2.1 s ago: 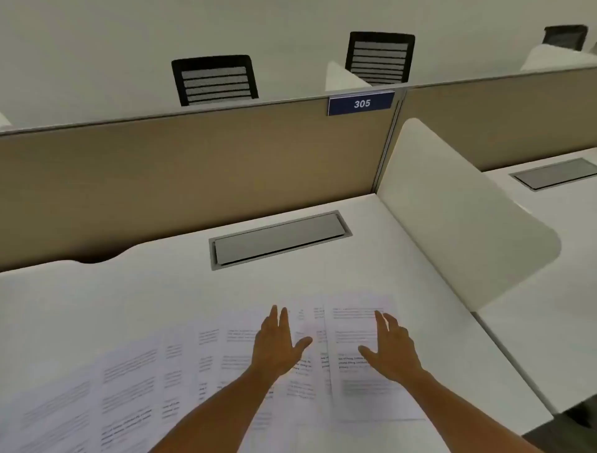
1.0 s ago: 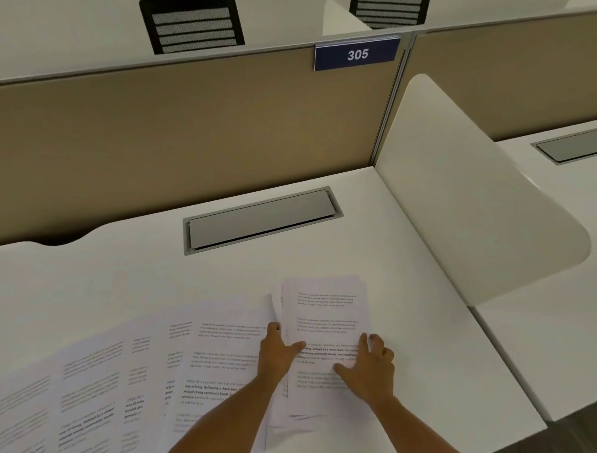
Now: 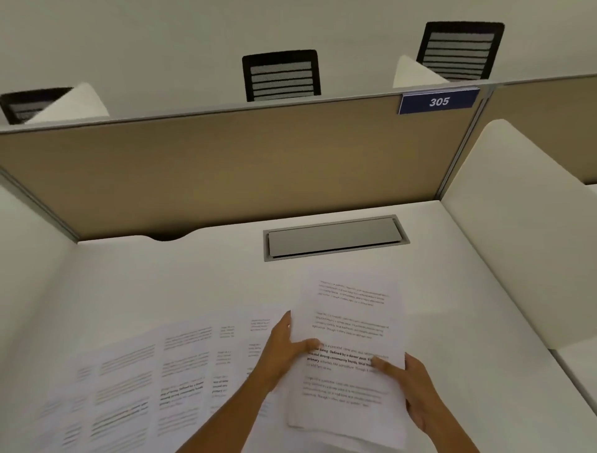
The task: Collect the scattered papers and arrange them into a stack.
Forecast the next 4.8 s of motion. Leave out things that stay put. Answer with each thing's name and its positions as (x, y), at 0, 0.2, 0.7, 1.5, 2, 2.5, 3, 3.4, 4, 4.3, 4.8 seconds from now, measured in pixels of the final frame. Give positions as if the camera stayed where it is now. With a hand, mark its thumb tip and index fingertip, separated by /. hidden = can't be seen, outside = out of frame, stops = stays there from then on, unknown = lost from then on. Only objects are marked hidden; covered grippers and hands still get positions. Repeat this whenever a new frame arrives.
stack of printed white papers: (348, 357) (308, 364) (285, 376) (273, 370) (266, 365) (222, 362) (217, 386) (205, 385) (198, 375) (197, 375) (151, 386)
left hand: (321, 339)/(306, 311) (282, 352)/(269, 330) (261, 371)/(254, 357) (253, 368)/(239, 355) (241, 358)/(236, 338) (193, 359)/(183, 343) (185, 391)/(177, 381) (179, 381)/(160, 387) (178, 381)/(160, 375) (178, 381)/(171, 369) (130, 391)/(120, 376)
right hand: (368, 365)/(371, 354) (331, 369)/(334, 361) (309, 380)/(319, 378) (294, 368)/(326, 350) (289, 363)/(296, 348) (249, 345)/(257, 328) (236, 375)/(252, 365) (231, 370)/(248, 358) (219, 369)/(245, 349) (219, 374)/(227, 362) (185, 371)/(195, 355)

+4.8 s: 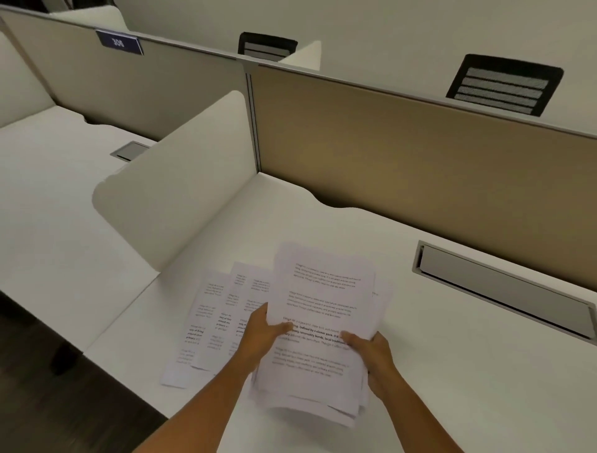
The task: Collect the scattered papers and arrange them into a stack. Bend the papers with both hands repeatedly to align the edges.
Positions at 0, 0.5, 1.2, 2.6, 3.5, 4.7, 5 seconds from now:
stack of printed white papers: (315, 332) (270, 334) (263, 321) (217, 327) (217, 331) (392, 372) (420, 364)
left hand: (296, 324)/(288, 306) (248, 329)/(244, 312) (245, 316)/(230, 310) (195, 320)/(195, 308) (200, 328)/(187, 314) (375, 356)/(368, 338) (391, 351)/(381, 323)
right hand: (340, 336)/(347, 327) (293, 335)/(300, 328) (283, 324)/(302, 314) (241, 328)/(248, 319) (235, 326)/(256, 312) (424, 387)/(438, 370) (462, 392)/(473, 371)

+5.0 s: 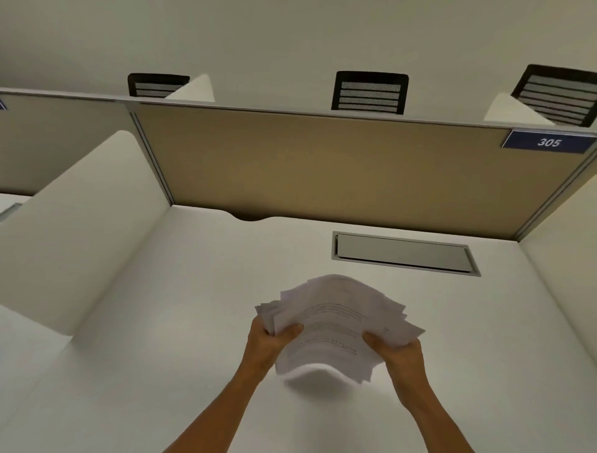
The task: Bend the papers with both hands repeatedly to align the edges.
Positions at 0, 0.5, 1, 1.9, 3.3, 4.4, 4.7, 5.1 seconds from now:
stack of printed white papers: (329, 329) (333, 336) (335, 335) (340, 326) (358, 356) (341, 330) (342, 332) (343, 322)
left hand: (302, 326)/(293, 306) (314, 330)/(303, 313) (306, 323)/(298, 309) (314, 323)/(305, 305) (330, 316)/(331, 312) (304, 341)/(297, 332) (306, 347)/(294, 337) (308, 343)/(299, 335)
right hand: (365, 339)/(371, 320) (355, 341)/(358, 323) (376, 331)/(377, 322) (372, 329)/(373, 312) (360, 333)/(357, 323) (373, 355)/(379, 345) (368, 354)/(378, 341) (376, 341)/(382, 334)

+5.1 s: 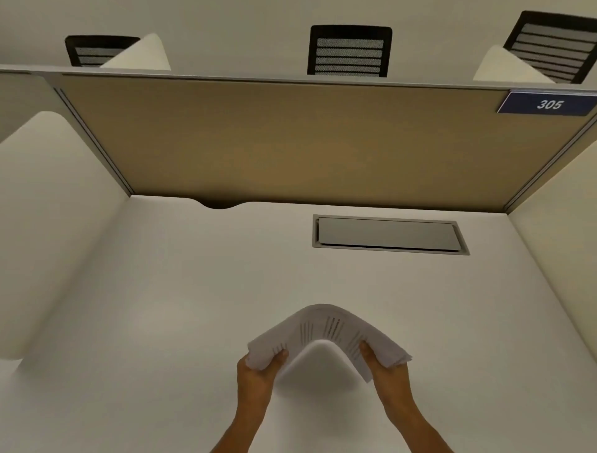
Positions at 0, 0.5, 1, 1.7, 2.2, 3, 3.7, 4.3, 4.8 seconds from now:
stack of printed white papers: (324, 327) (324, 322) (323, 314) (327, 320) (337, 338) (333, 339) (337, 324) stops
left hand: (285, 354)/(275, 346) (295, 348)/(283, 337) (286, 342)/(274, 334) (266, 321)/(228, 293) (317, 302)/(318, 291) (314, 341)/(307, 320) (309, 325)/(308, 322) (316, 339)/(308, 331) (315, 330)/(309, 323)
right hand: (361, 345)/(367, 338) (356, 344)/(364, 336) (363, 339)/(363, 333) (373, 320)/(368, 317) (364, 300)/(362, 300) (354, 348)/(354, 325) (355, 338)/(357, 324) (355, 338)/(361, 325) (359, 335)/(358, 326)

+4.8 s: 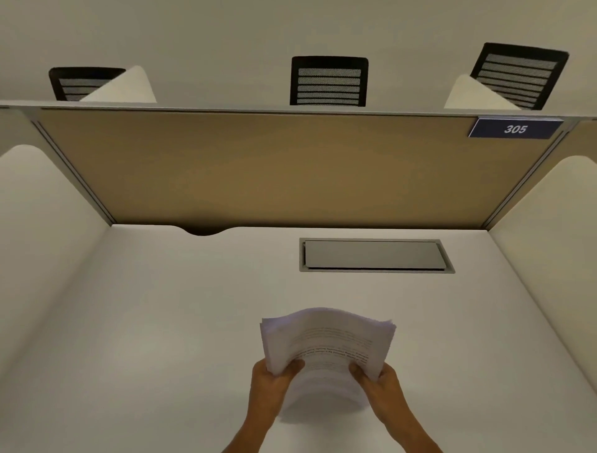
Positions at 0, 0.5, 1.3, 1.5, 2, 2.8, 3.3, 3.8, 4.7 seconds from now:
stack of printed white papers: (326, 358) (321, 354) (312, 362) (305, 366) (301, 357) (303, 351) (304, 348) (303, 349) (307, 373)
left hand: (302, 364)/(296, 356) (297, 372)/(290, 362) (269, 346)/(270, 342) (257, 355)/(257, 351) (252, 356)/(252, 351) (257, 366)/(266, 355) (259, 366)/(257, 356) (259, 368)/(250, 354) (254, 389)/(236, 364)
right hand: (349, 365)/(347, 356) (354, 366)/(346, 359) (352, 348)/(348, 345) (377, 360)/(374, 352) (355, 359)/(353, 359) (346, 369)/(346, 362) (347, 365)/(348, 359) (346, 364)/(346, 362) (350, 358)/(340, 351)

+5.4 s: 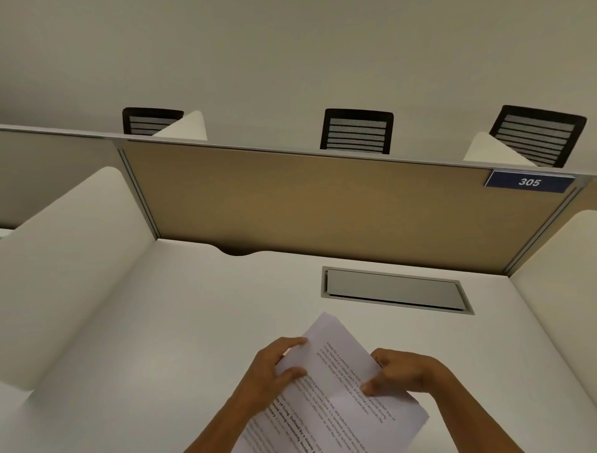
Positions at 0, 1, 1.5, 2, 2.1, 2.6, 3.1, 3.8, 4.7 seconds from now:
stack of printed white papers: (326, 406) (322, 369) (326, 385) (325, 383) (326, 385) (327, 391) (325, 391) (326, 395) (325, 389)
left hand: (307, 366)/(308, 338) (299, 352)/(294, 342) (309, 362)/(300, 340) (308, 354)/(302, 344) (307, 357)/(299, 344) (307, 362)/(301, 351) (306, 367)/(299, 355) (306, 384)/(300, 372) (305, 391)/(301, 383)
right hand: (361, 388)/(355, 383) (358, 357)/(349, 351) (351, 374)/(360, 331) (352, 374)/(349, 362) (351, 376)/(349, 361) (347, 382)/(344, 366) (344, 382)/(341, 366) (341, 396)/(341, 371) (337, 395)/(341, 374)

